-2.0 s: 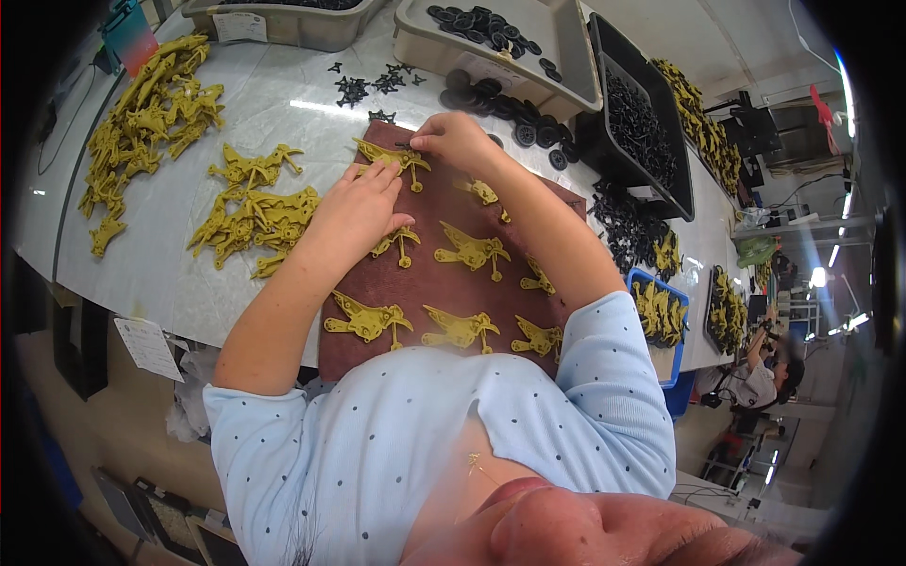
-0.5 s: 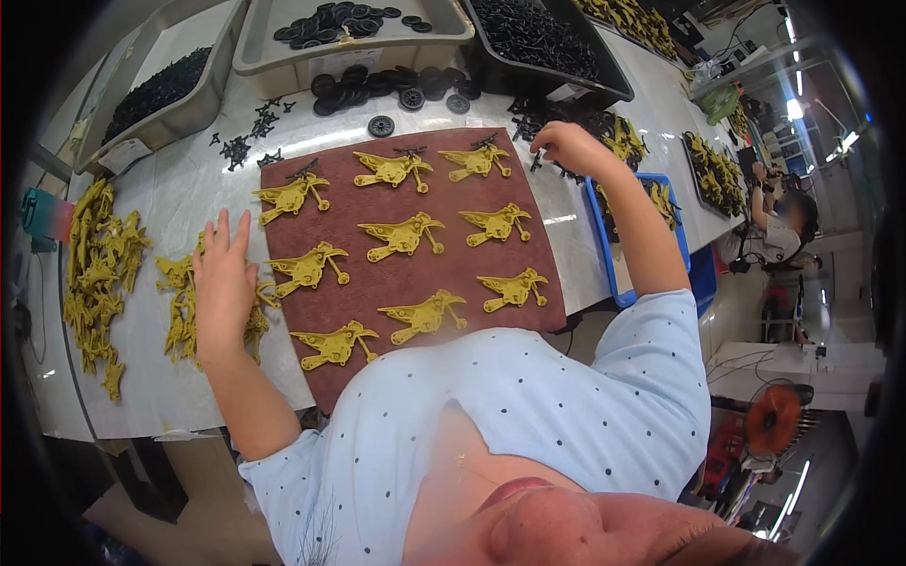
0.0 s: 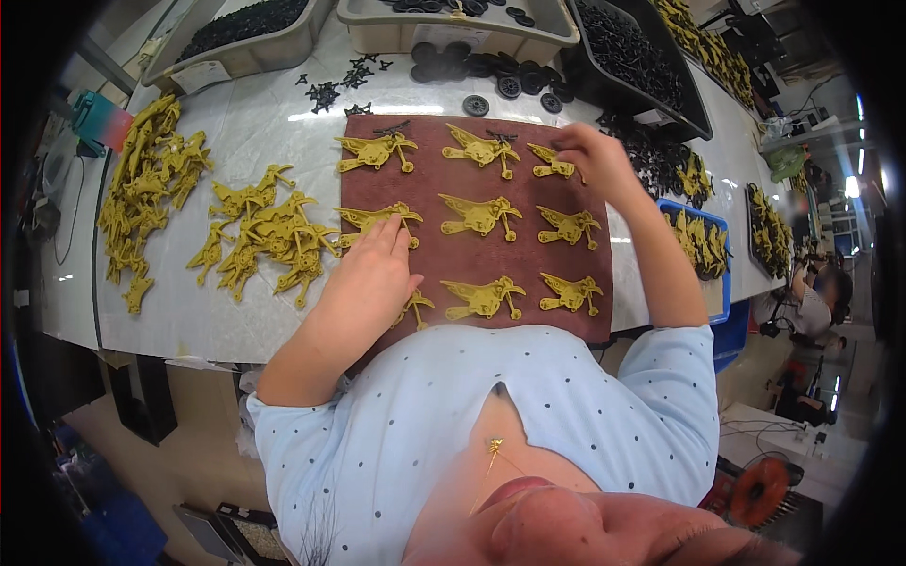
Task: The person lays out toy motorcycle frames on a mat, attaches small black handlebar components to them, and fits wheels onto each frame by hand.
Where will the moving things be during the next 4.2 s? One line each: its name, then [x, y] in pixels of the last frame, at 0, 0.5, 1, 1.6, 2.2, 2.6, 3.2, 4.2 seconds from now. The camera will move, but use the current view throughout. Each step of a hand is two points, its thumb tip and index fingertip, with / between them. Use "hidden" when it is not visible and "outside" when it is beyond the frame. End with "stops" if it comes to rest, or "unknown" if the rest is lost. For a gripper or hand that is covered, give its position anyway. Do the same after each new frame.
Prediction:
black toy handlebar: [523, 180] [394, 200] [397, 207] [398, 211] [386, 187] stops
black toy handlebar: hidden hidden hidden hidden hidden [639, 180] [651, 164] [491, 194]
left hand: [410, 278]/[402, 231] [409, 275]/[396, 239] [412, 273]/[395, 239] [411, 264]/[395, 238] [405, 252]/[385, 225] [407, 255]/[394, 225] [477, 267]/[490, 222] [479, 277]/[485, 235]
right hand: [560, 158]/[559, 142] [403, 197]/[402, 191] [398, 206]/[401, 196] [392, 203]/[402, 196] [558, 134]/[553, 121] [631, 189]/[638, 173] [641, 163]/[637, 168] [495, 197]/[502, 190]

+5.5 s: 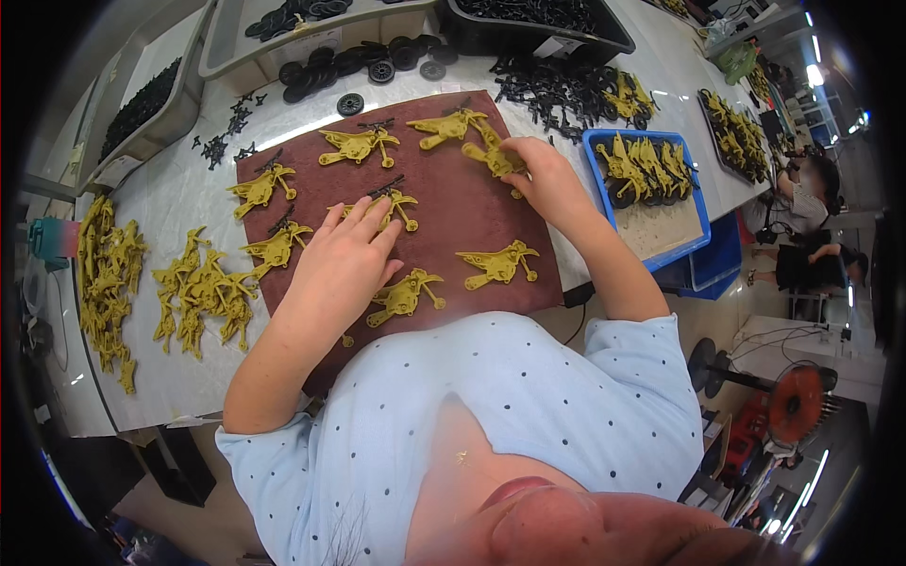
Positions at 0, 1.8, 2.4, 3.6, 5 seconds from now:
black toy handlebar: hidden hidden [545, 122] [507, 241] hidden
yellow toy motorcycle frame: [497, 157] [467, 194] stops
left hand: [392, 262]/[394, 222] [482, 245]/[472, 206] [483, 253]/[482, 213] [502, 314]/[494, 285] [415, 343]/[412, 309]
right hand: [507, 180]/[508, 149] [488, 165]/[473, 162] [537, 123]/[554, 123] [523, 238]/[516, 233] [440, 256]/[427, 242]

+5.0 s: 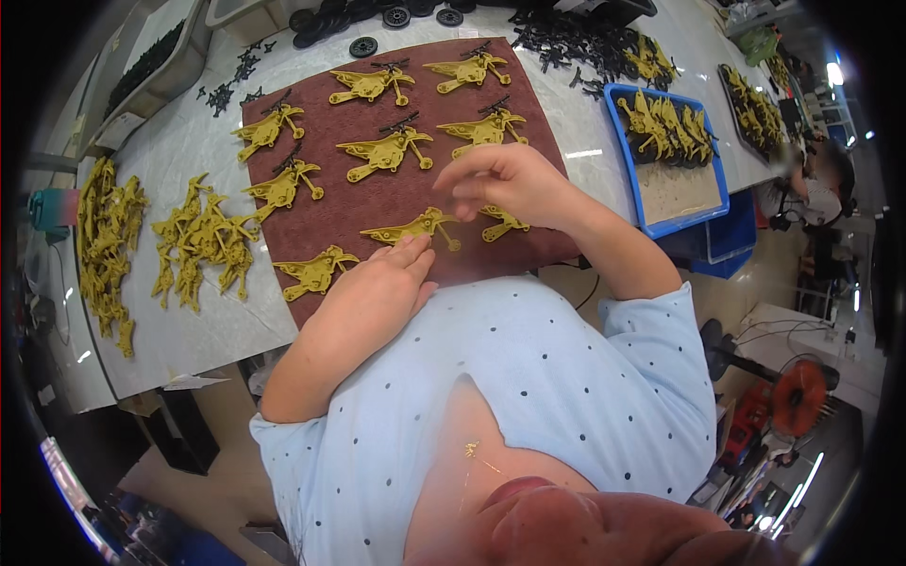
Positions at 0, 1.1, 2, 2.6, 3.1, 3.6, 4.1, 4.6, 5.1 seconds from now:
black toy handlebar: [450, 194] [429, 208] stops
black toy handlebar: hidden hidden [566, 64] [539, 61] [328, 238] [329, 247] [326, 244] hidden hidden
black toy wheel: hidden hidden hidden hidden hidden hidden hidden [442, 1] [461, 23]
left hand: [428, 288]/[426, 252] [424, 288]/[427, 252] [412, 290]/[421, 252] [330, 293]/[314, 255] [342, 294]/[339, 269] [341, 291]/[341, 269] [341, 294]/[338, 274] [317, 90]/[318, 74] [357, 60]/[360, 32]
right hand: [458, 193]/[445, 179] [443, 205]/[434, 202] [576, 74]/[568, 67] [543, 75]/[541, 60] [350, 231]/[343, 224] [354, 239]/[340, 233] [339, 221]/[332, 216] [448, 18]/[445, 17] [489, 24]/[480, 19]

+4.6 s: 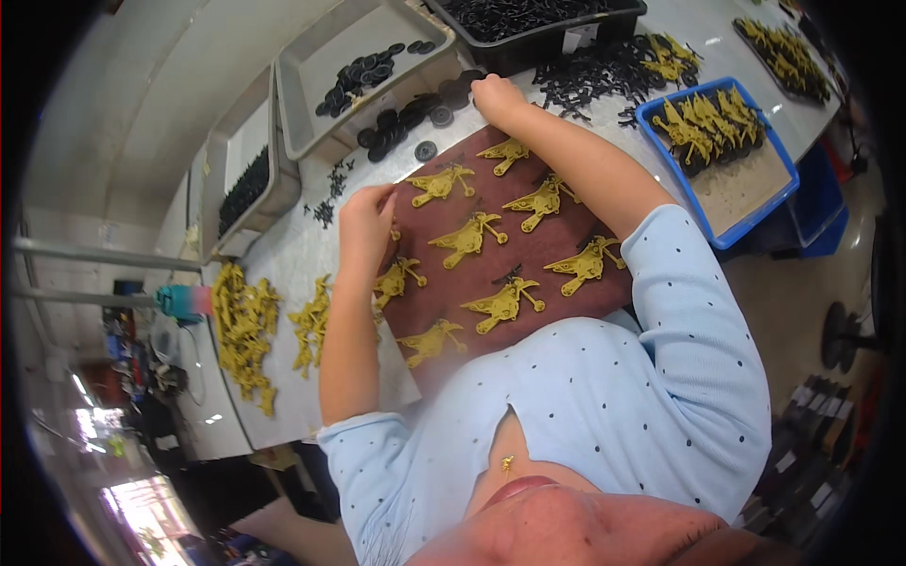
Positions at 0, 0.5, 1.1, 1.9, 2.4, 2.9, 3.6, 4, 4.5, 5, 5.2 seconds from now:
black toy wheel: [425, 150] [420, 150] [493, 164] [497, 174] stops
black toy wheel: [474, 81] [504, 95] [543, 140] [542, 147] stops
black toy wheel: hidden hidden hidden hidden hidden [442, 118] [441, 111] [422, 184] [429, 201] [404, 195] [427, 199]
black toy wheel: hidden hidden hidden hidden hidden [473, 81] [476, 78] [476, 164] [475, 189] stops
left hand: [396, 199]/[393, 185] [424, 159]/[417, 134] [495, 176]/[488, 147] [502, 184]/[490, 159] [499, 185]/[488, 163] [448, 125]/[435, 118] [448, 123]/[429, 113] [425, 191]/[405, 173] [427, 214]/[413, 197] [404, 208]/[387, 190] [422, 213]/[409, 193]
right hand: [483, 98]/[481, 96] [511, 98]/[504, 94] [538, 134]/[541, 131] [543, 143]/[547, 139] [545, 134]/[549, 127] [484, 88]/[484, 89] [488, 79]/[489, 74] [479, 150]/[478, 147] [477, 177]/[477, 170] [475, 187]/[483, 176] [477, 184]/[483, 174]

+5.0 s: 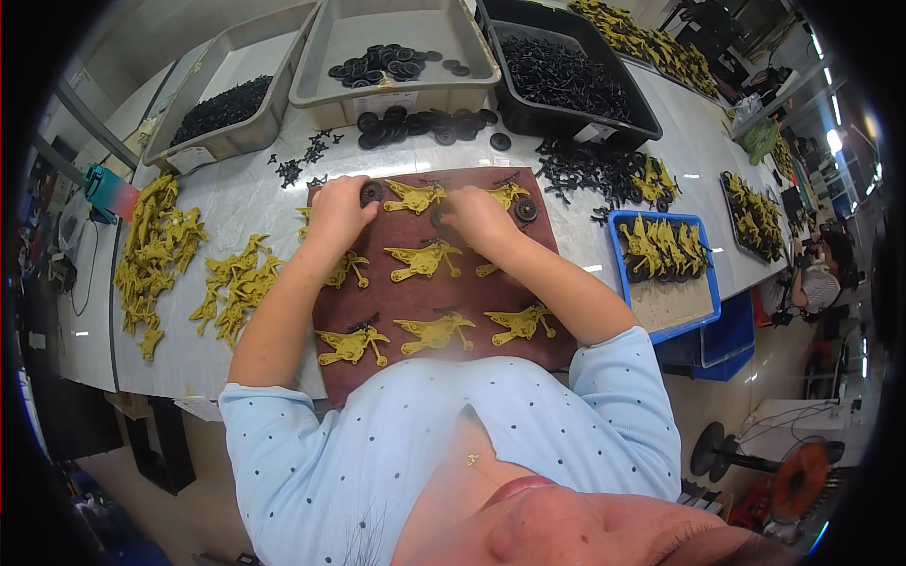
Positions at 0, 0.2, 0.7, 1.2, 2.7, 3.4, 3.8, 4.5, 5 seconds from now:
yellow toy motorcycle frame: [306, 219] [306, 219] [306, 219] [306, 219] [326, 210] stops
black toy wheel: [371, 192] [389, 206] [390, 211] stops
black toy wheel: hidden hidden hidden [369, 125] [298, 217] [303, 223] [303, 223] [306, 224] [314, 213]
black toy wheel: [500, 141] [500, 141] [500, 141] [488, 142] [352, 221] hidden hidden [356, 209] [354, 214]
left hand: [373, 205]/[365, 180] [387, 218]/[383, 193] [391, 217]/[379, 200] [379, 148]/[373, 135] [303, 232]/[291, 204] [300, 259]/[283, 218] [296, 316]/[272, 277] [309, 239]/[306, 207] [316, 229]/[311, 212]
right hand: [446, 216]/[457, 210] [448, 214]/[457, 208] [492, 162]/[486, 155] [486, 149]/[496, 142] [369, 221]/[348, 216] [368, 221]/[349, 216] [368, 223]/[351, 212] [372, 214]/[351, 200] [373, 223]/[352, 215]

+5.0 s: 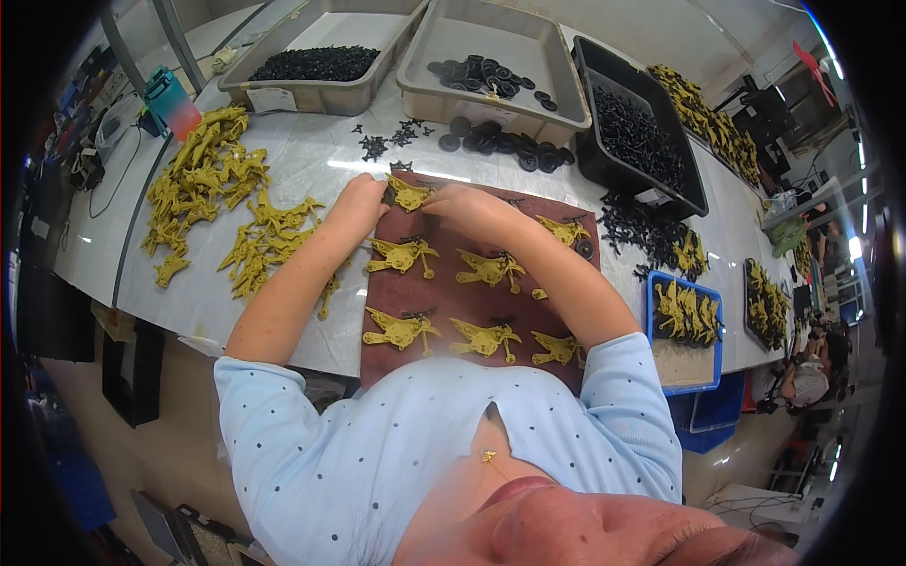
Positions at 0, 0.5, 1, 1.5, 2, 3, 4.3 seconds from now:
black toy wheel: hidden hidden hidden hidden [442, 128] [365, 264] [369, 266]
black toy wheel: hidden hidden hidden hidden [475, 136] [431, 270] [426, 275]
left hand: [384, 210]/[383, 192] [385, 207]/[377, 190] [384, 209]/[379, 188] [385, 192]/[379, 173] [450, 148]/[445, 134] [369, 281]/[363, 249] [369, 267]/[375, 242]
right hand: [445, 222]/[426, 208] [440, 213]/[423, 197] [445, 219]/[422, 206] [448, 201]/[436, 189] [478, 148]/[478, 145] [443, 261]/[439, 254] [482, 202]/[485, 200]

